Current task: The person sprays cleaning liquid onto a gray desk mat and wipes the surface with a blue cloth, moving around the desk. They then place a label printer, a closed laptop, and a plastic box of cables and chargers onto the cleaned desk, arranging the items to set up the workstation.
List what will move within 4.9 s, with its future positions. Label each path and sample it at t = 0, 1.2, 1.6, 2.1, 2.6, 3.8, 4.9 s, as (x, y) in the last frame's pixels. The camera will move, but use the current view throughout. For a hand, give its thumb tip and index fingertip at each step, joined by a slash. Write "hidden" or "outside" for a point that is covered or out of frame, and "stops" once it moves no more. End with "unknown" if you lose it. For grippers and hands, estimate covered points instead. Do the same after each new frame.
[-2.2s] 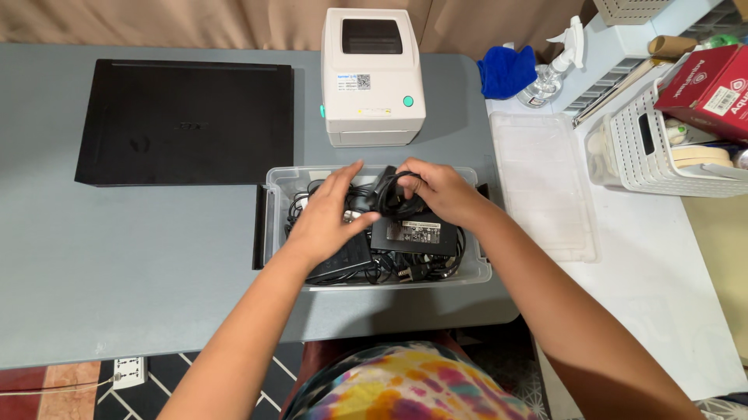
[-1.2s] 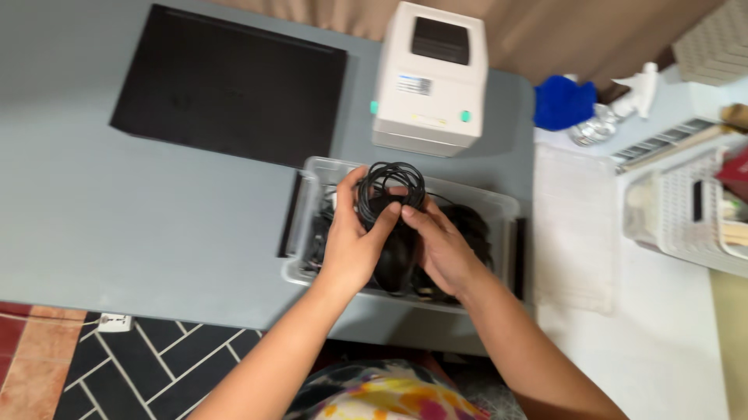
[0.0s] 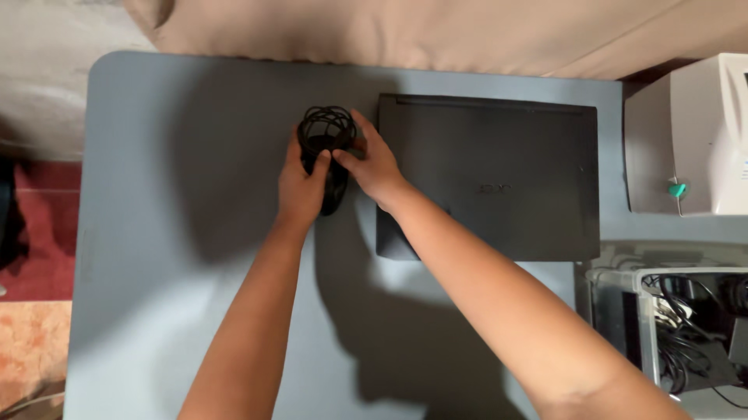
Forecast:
left hand: (325, 153)/(296, 124) (402, 233)/(384, 183) (570, 303)/(580, 258) (680, 347)/(705, 318) (689, 357)/(718, 320) (668, 314)/(660, 304) outside
right hand: (336, 155)/(353, 112) (440, 218)/(433, 190) (610, 290)/(598, 275) outside/(738, 314) (737, 358)/(721, 289) outside outside

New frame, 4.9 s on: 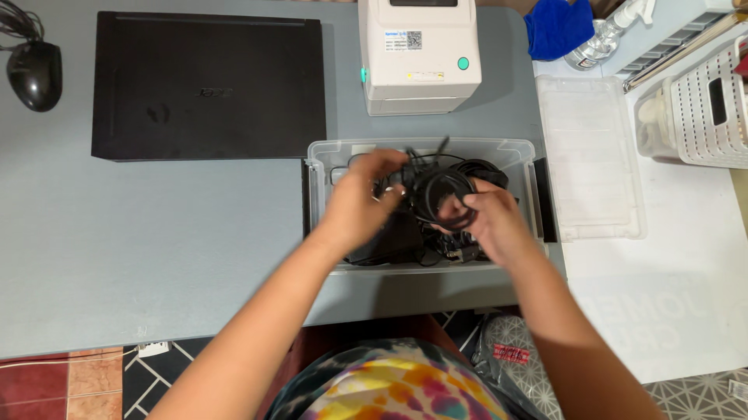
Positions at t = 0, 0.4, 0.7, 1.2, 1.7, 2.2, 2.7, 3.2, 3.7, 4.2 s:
large black labeled laptop charger with bundled cables: (450, 201) (466, 208) (465, 207) (478, 206) (361, 197) (77, 149) outside outside outside outside
left hand: (400, 188)/(398, 152) (443, 218)/(441, 187) (438, 219)/(432, 186) (445, 208)/(426, 115) (327, 218)/(313, 161) (60, 168)/(49, 129) outside outside (28, 136)/outside (249, 195)/(245, 153)
right hand: (463, 200)/(453, 201) (472, 219)/(484, 190) (463, 224)/(476, 197) (491, 203)/(485, 177) (360, 175)/(353, 138) (90, 114)/(100, 94) (32, 111)/(36, 96) (54, 100)/(59, 93) (43, 97)/(41, 81) (302, 177)/(289, 157)

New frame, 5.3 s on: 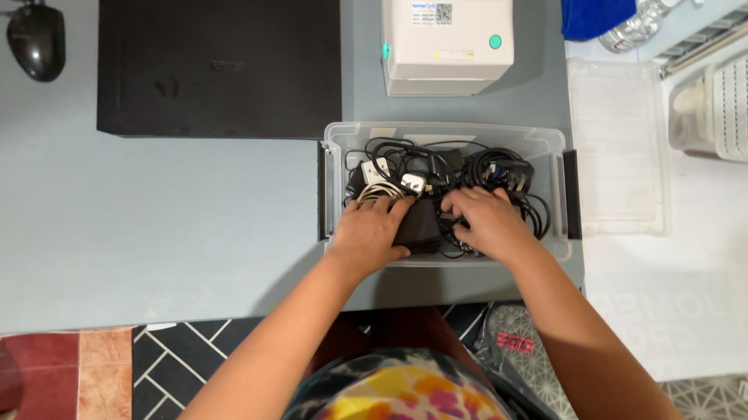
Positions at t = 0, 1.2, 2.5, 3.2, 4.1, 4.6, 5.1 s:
plain black power adapter with short coiled cord: (407, 225) (386, 238) (182, 215) (32, 143) outside outside hidden
left hand: (404, 256)/(406, 201) (386, 247)/(390, 210) (209, 203)/(199, 178) (44, 130)/(51, 127) (107, 141)/(70, 108) (325, 200)/(326, 181) (381, 226)/(388, 212)
right hand: (458, 231)/(448, 212) (464, 209)/(454, 190) (257, 196)/(251, 178) (114, 155)/(126, 140) (136, 156)/(115, 145) (384, 191)/(365, 185) (464, 221)/(450, 222)

